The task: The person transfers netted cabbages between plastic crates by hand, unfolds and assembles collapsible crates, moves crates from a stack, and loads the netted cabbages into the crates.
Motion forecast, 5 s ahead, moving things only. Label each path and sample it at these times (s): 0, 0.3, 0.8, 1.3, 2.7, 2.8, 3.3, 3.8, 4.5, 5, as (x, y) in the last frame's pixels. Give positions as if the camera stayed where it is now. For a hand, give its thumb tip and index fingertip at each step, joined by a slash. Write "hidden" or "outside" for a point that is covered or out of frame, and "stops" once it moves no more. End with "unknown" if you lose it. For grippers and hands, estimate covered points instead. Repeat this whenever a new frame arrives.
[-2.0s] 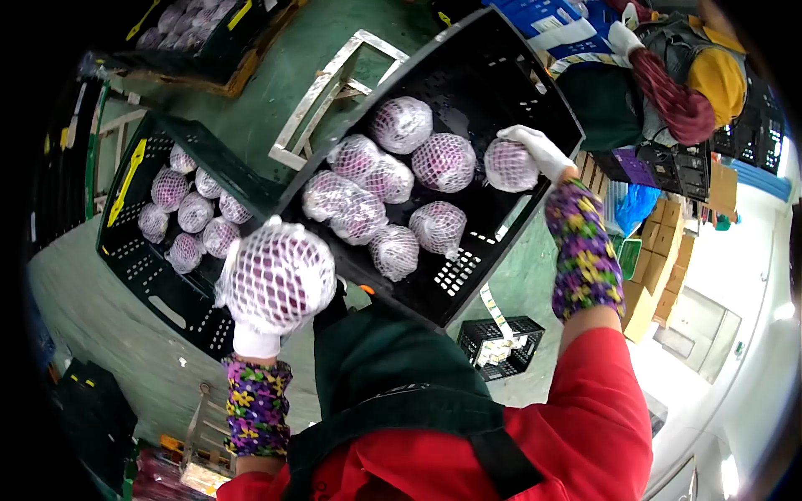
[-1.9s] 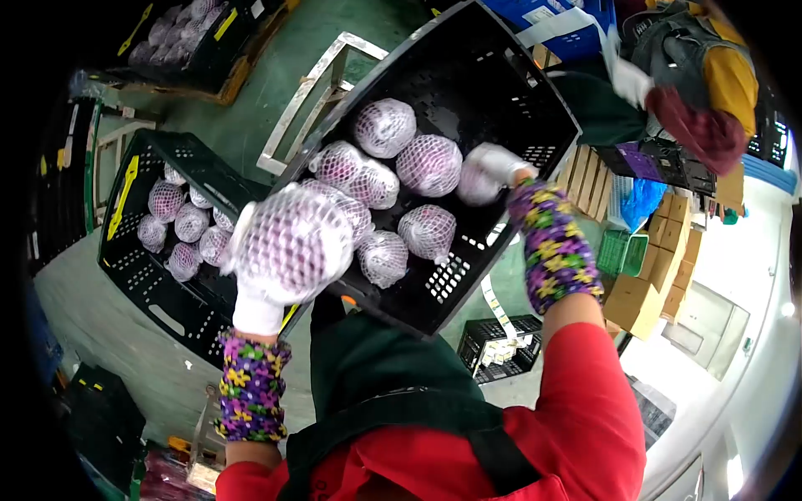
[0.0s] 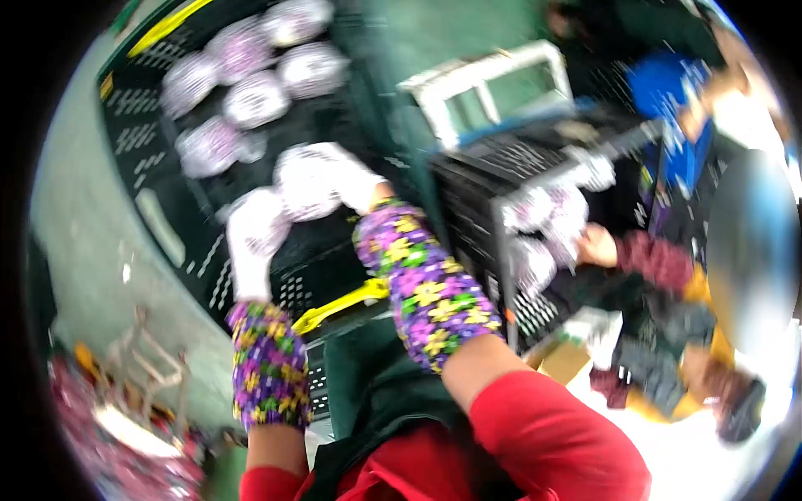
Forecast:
netted purple cabbage: (307, 182) (370, 250) (614, 216) (587, 187) stops
netted purple cabbage: (259, 219) (218, 281) (480, 314) (600, 246) hidden hidden hidden hidden hidden (587, 226)
netted purple cabbage: (209, 147) (209, 147) (209, 147) (209, 147) (247, 153) (249, 149) (285, 194) (240, 182) (263, 226) (270, 249)
netted purple cabbage: (256, 99) (256, 99) (256, 99) (256, 99) (256, 99) (256, 99) (256, 99) (252, 125) (253, 148) (253, 177)
left hand: (273, 211)/(268, 208) (175, 284)/(193, 239) (447, 317)/(450, 252) (635, 246)/(618, 230) (248, 146)/(210, 155) (252, 141)/(209, 142) (256, 187)/(241, 168) (217, 172)/(234, 154) (247, 202)/(262, 198) (254, 258)/(256, 235)
right hand: (301, 165)/(296, 157) (394, 260)/(366, 173) (629, 224)/(626, 213) (636, 239)/(624, 223) (242, 102)/(242, 77) (265, 102)/(264, 91) (248, 163)/(248, 162) (242, 132)/(255, 113) (228, 168)/(243, 134) (260, 138)/(240, 146)

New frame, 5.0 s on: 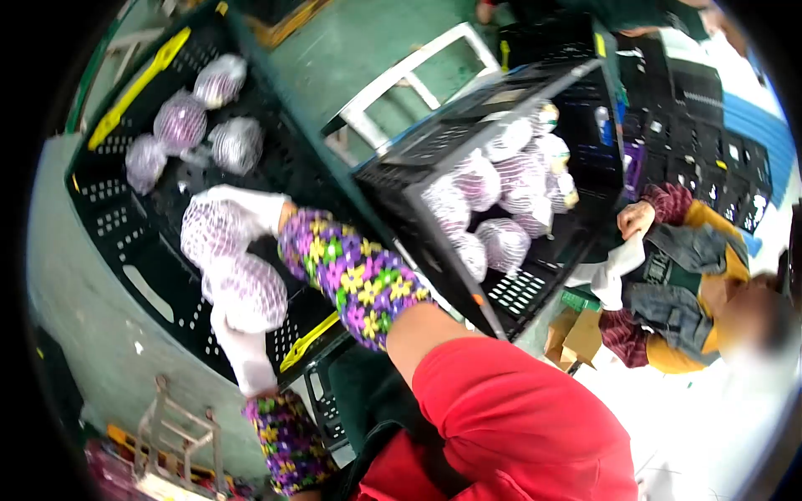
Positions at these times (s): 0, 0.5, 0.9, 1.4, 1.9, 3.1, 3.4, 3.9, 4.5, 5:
netted purple cabbage: (247, 292) (285, 395) (440, 381) (439, 309) (399, 338) (552, 145) (564, 129) stops
netted purple cabbage: (215, 230) (529, 355) (607, 339) (599, 319) (594, 109) (555, 95) stops
netted purple cabbage: (236, 144) (236, 144) (236, 144) (236, 144) (236, 144) (236, 144) (236, 144) (232, 151) (305, 412) (555, 424)
left hand: (232, 302)/(231, 282) (273, 474)/(295, 374) (566, 378)/(589, 329) (609, 326)/(596, 265) (452, 362)/(453, 289) (499, 294)/(484, 269) (269, 240)/(240, 225) (241, 145)/(228, 121) (297, 437)/(266, 352) (548, 464)/(534, 409)
right hand: (211, 196)/(198, 206) (572, 290)/(532, 300) (650, 297)/(605, 295) (622, 277)/(603, 274) (618, 106)/(595, 91) (524, 149)/(519, 118) (562, 159)/(566, 149) (473, 323)/(479, 301) (491, 359)/(511, 313) (567, 411)/(537, 369)

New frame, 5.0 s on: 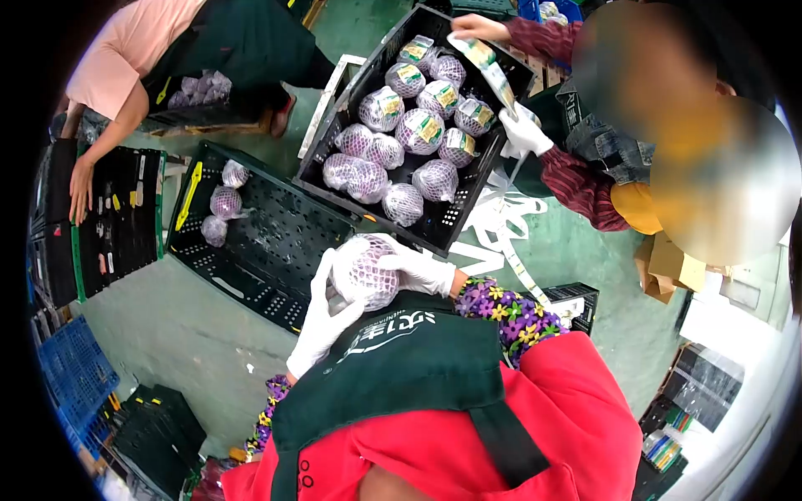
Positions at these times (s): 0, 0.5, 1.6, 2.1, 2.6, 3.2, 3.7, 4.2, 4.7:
netted purple cabbage: (366, 272) (383, 247) (327, 289) (289, 277) (308, 286) stops
left hand: (359, 305)/(328, 254) (378, 278)/(346, 228) (290, 286)/(314, 271) (293, 268)/(279, 259) (304, 277)/(302, 274) (266, 298)/(261, 289) (286, 334)/(279, 329) (257, 333)/(251, 327) (222, 356)/(224, 354)
right hand: (376, 261)/(360, 238) (398, 234)/(375, 213) (323, 301)/(309, 254) (354, 291)/(351, 274) (368, 303)/(368, 287) (288, 363)/(266, 353) (439, 192)/(431, 195) outside (397, 321)/(403, 314)

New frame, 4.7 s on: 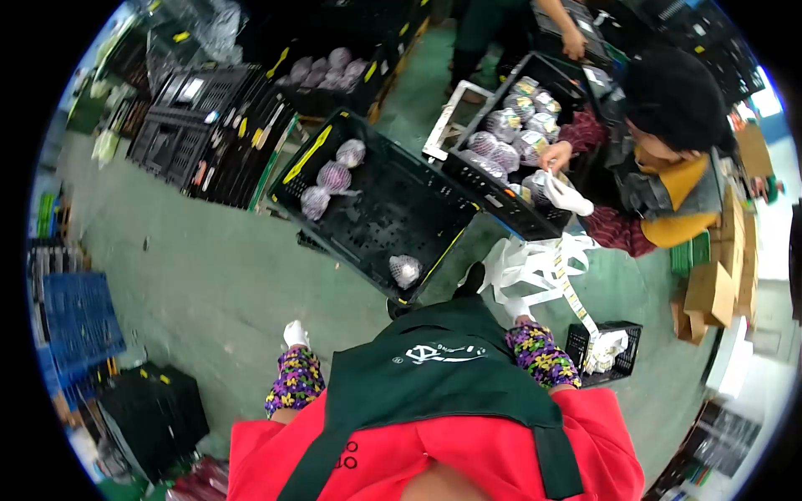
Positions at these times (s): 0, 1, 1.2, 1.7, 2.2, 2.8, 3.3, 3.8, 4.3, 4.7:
black collapsible crate: (182, 125) (182, 125) (182, 125) (182, 125) (182, 125) (182, 125) (195, 135) (208, 134) (197, 155) (220, 159)
left hand: (297, 318)/(297, 318) (354, 251)/(355, 246) (363, 257)/(362, 253) (313, 324)/(315, 322) (324, 285)/(323, 283) (170, 313)/(179, 316) (124, 193)/(133, 189) (117, 192)/(127, 190) (139, 257)/(147, 251) (132, 228)/(140, 224)
right hand: (501, 297)/(503, 295) (503, 356)/(499, 357) (517, 328)/(512, 326) (512, 298)/(508, 296) (520, 290)/(514, 294) (327, 176)/(320, 176) (251, 156)/(245, 167) (260, 125)/(265, 148) (293, 124)/(294, 141) (287, 104)/(289, 115)

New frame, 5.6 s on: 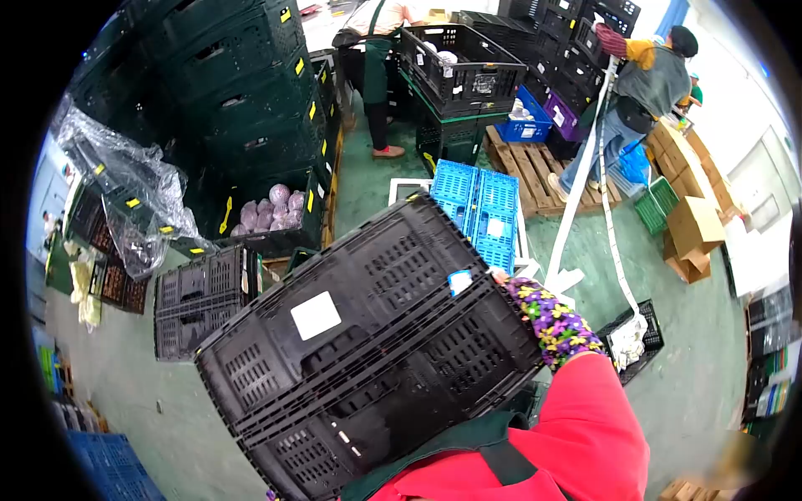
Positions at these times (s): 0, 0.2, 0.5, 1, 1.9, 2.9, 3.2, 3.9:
black collapsible crate: (370, 351) (383, 355) (375, 350) (382, 373) (312, 339) (323, 343) (323, 330) (316, 340)
left hand: (259, 451)/(265, 442) (260, 468)/(265, 459) (259, 449)/(264, 440) (308, 442)/(315, 436) (249, 413)/(248, 407) (353, 390)/(342, 375) (351, 377)/(339, 377) (265, 440)/(257, 414)
right hand: (475, 236)/(463, 245) (505, 236)/(491, 244) (514, 245)/(499, 252) (367, 189)/(370, 201) (376, 245)/(372, 232) (349, 350)/(357, 342) (353, 328)/(354, 323) (281, 318)/(262, 311)

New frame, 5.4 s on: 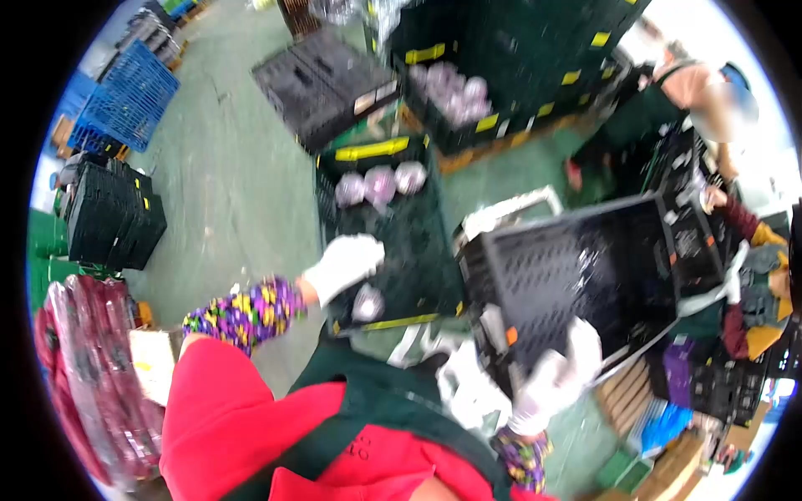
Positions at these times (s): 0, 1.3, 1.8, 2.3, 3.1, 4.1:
netted purple cabbage: (367, 302) (393, 264) (453, 261) hidden hidden hidden
netted purple cabbage: (380, 184) (394, 248) (347, 220) (522, 266) hidden hidden
netted purple cabbage: (350, 189) (350, 189) (350, 189) (350, 189) (351, 191) (387, 197)
netted purple cabbage: (410, 177) (410, 177) (410, 177) (410, 177) (410, 177) (388, 226)
left hand: (377, 260)/(377, 261) (408, 235)/(407, 229) (376, 185)/(393, 203) (560, 215)/(570, 237) (359, 189)/(342, 192) (397, 198)/(406, 190)
right hand: (552, 348)/(574, 322) (410, 264)/(400, 264) (468, 281)/(473, 255) (548, 276)/(544, 269) (433, 207)/(450, 196) (395, 227)/(391, 220)

